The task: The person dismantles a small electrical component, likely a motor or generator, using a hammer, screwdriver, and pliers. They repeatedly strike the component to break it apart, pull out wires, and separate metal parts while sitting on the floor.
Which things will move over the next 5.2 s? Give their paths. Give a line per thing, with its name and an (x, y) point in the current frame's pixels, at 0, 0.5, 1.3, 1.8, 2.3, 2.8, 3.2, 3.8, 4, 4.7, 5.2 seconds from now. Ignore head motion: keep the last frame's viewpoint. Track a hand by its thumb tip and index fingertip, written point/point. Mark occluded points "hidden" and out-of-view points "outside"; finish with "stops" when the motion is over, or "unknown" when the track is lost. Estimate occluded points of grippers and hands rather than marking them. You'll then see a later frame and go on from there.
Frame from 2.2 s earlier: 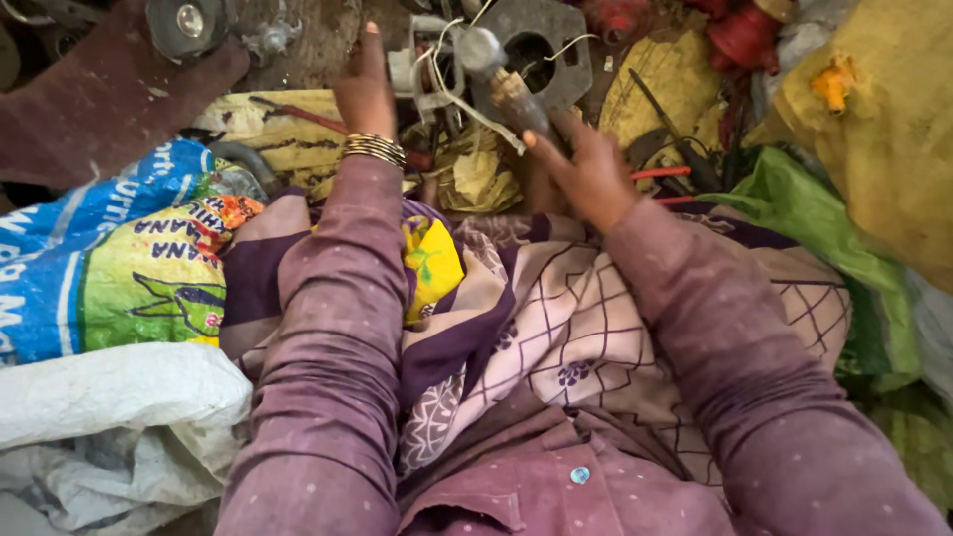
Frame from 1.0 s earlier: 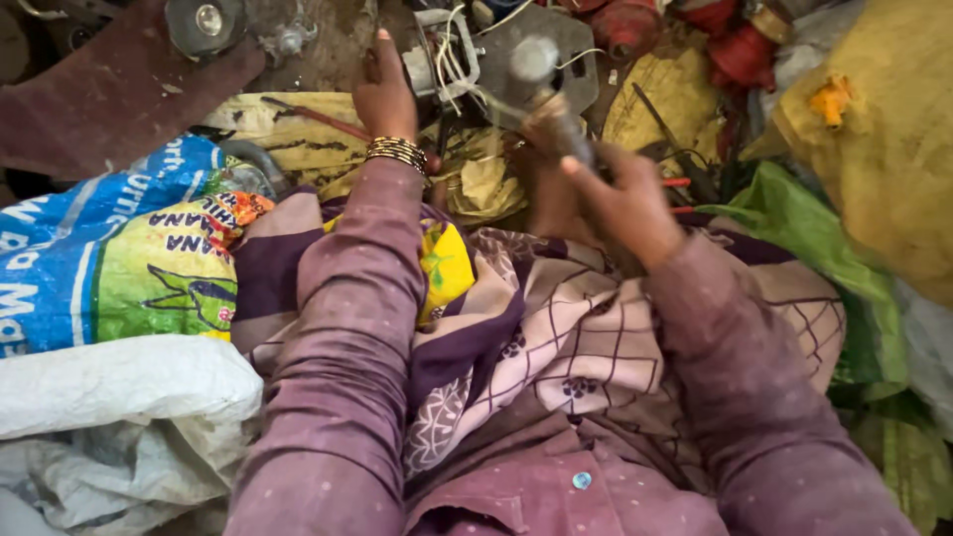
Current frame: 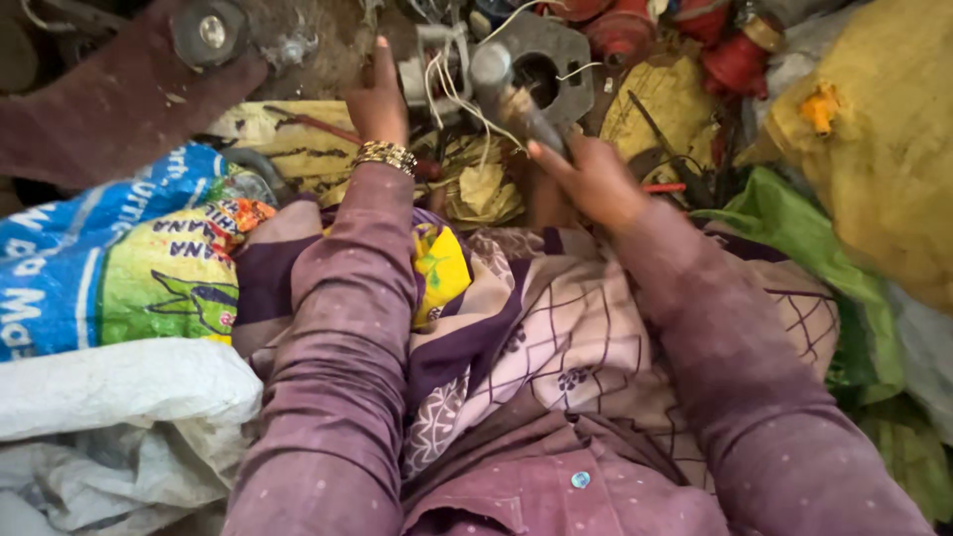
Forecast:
wooden-handled hammer: (520, 110) (609, 112) (595, 120) stops
small metal motor with white wires: (433, 71) (460, 63) (519, 124) (517, 126) (476, 97) (420, 61) (426, 61) (420, 64) (419, 65) (405, 61) (416, 63)
left hand: (385, 40)/(386, 58) (385, 41)/(410, 23) (484, 76)/(491, 63) (485, 75)/(485, 64) (426, 62)/(434, 38) (371, 42)/(369, 30) (377, 34)/(378, 31) unknown
right hand: (536, 143)/(566, 155) (584, 168)/(616, 148) (559, 182)/(563, 166) (562, 180)/(567, 166) (549, 172)/(556, 131) (602, 133)/(627, 130) (584, 151)/(617, 138) (576, 154)/(613, 138) stops

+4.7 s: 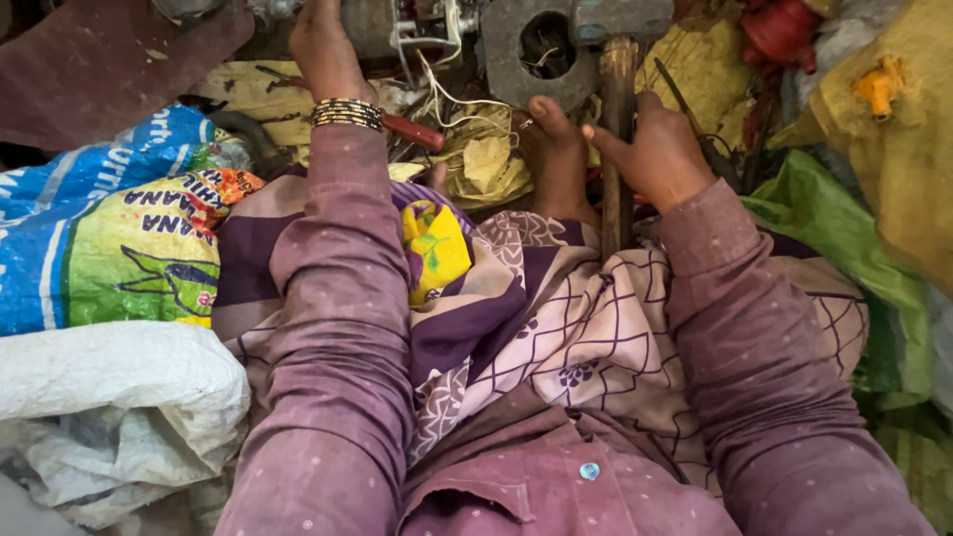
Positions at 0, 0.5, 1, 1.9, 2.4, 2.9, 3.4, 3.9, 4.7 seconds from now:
small metal motor with white wires: (410, 22) (422, 25) (412, 20) (421, 22) (477, 40) (508, 57) (527, 106) (548, 111) (509, 63)
left hand: outside outside (220, 50)/outside (169, 72)/(236, 15) (214, 46)/(243, 23) outside (499, 24)/(520, 49) (510, 34)/(554, 44) (415, 5)/outside
right hand: (591, 133)/(634, 113) (586, 135)/(637, 117) (589, 135)/(642, 118) (597, 118)/(639, 87) (642, 69)/(611, 58) (611, 83)/(616, 69) (713, 25)/(723, 24) (642, 60)/(662, 33) (627, 60)/(634, 56)

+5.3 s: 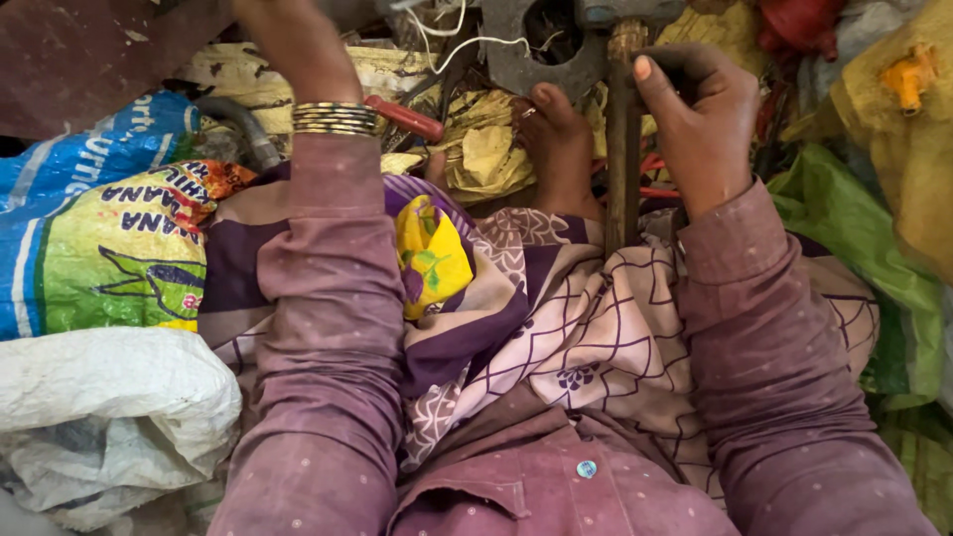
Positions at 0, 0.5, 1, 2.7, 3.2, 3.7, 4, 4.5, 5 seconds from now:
small metal motor with white wires: (518, 44) (520, 32) (536, 40) (497, 49) hidden hidden hidden hidden (529, 60)
long red screwdriver: (380, 107) (380, 107) (380, 107) (380, 107) (380, 107) (380, 107) (301, 156) (341, 170) (616, 140)
right hand: (639, 63)/(642, 59) (638, 63)/(642, 59) (629, 80)/(643, 65) (691, 102)/(700, 87) (751, 96)/(762, 78) (523, 228)/(505, 210) (520, 186)/(507, 164) (537, 199)/(532, 165) (727, 189)/(729, 165)

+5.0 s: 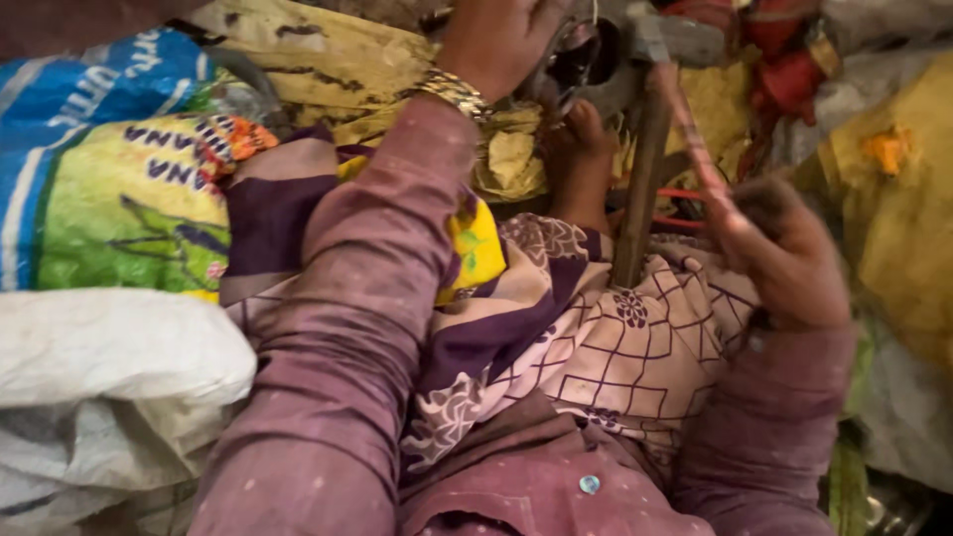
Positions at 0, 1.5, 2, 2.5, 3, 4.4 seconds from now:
small metal motor with white wires: (560, 52) (566, 81) (564, 81) (564, 82) (564, 85) (562, 50)
long red screwdriver: (703, 161) (628, 186) (621, 187) (620, 189) (617, 190) (716, 155)
left hand: outside/(546, 2) (594, 20)/(580, 16) (592, 16)/(578, 13) (593, 16)/(580, 13) (594, 19)/(578, 18) outside
right hand: (734, 220)/(736, 197) (696, 236)/(669, 239) (693, 238)/(668, 251) (691, 240)/(666, 250) (687, 238)/(670, 254) (733, 192)/(768, 160)

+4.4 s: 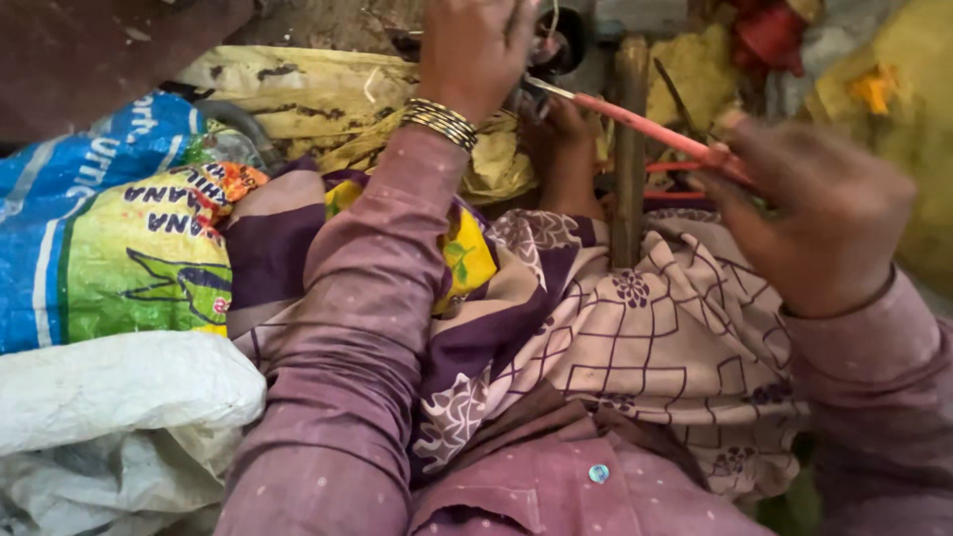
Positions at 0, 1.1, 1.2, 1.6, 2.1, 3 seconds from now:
long red screwdriver: (670, 137) (759, 133) (744, 143) (765, 142) (719, 151) (707, 161)
left hand: outside/(522, 5) outside/(513, 18) outside/(511, 20) (538, 1)/(515, 26) outside/(506, 15) (528, 5)/(507, 14)
right hand: (716, 170)/(746, 131) (792, 165)/(827, 145) (789, 174)/(821, 154) (790, 171)/(820, 152) (765, 179)/(793, 156) (753, 191)/(776, 171)

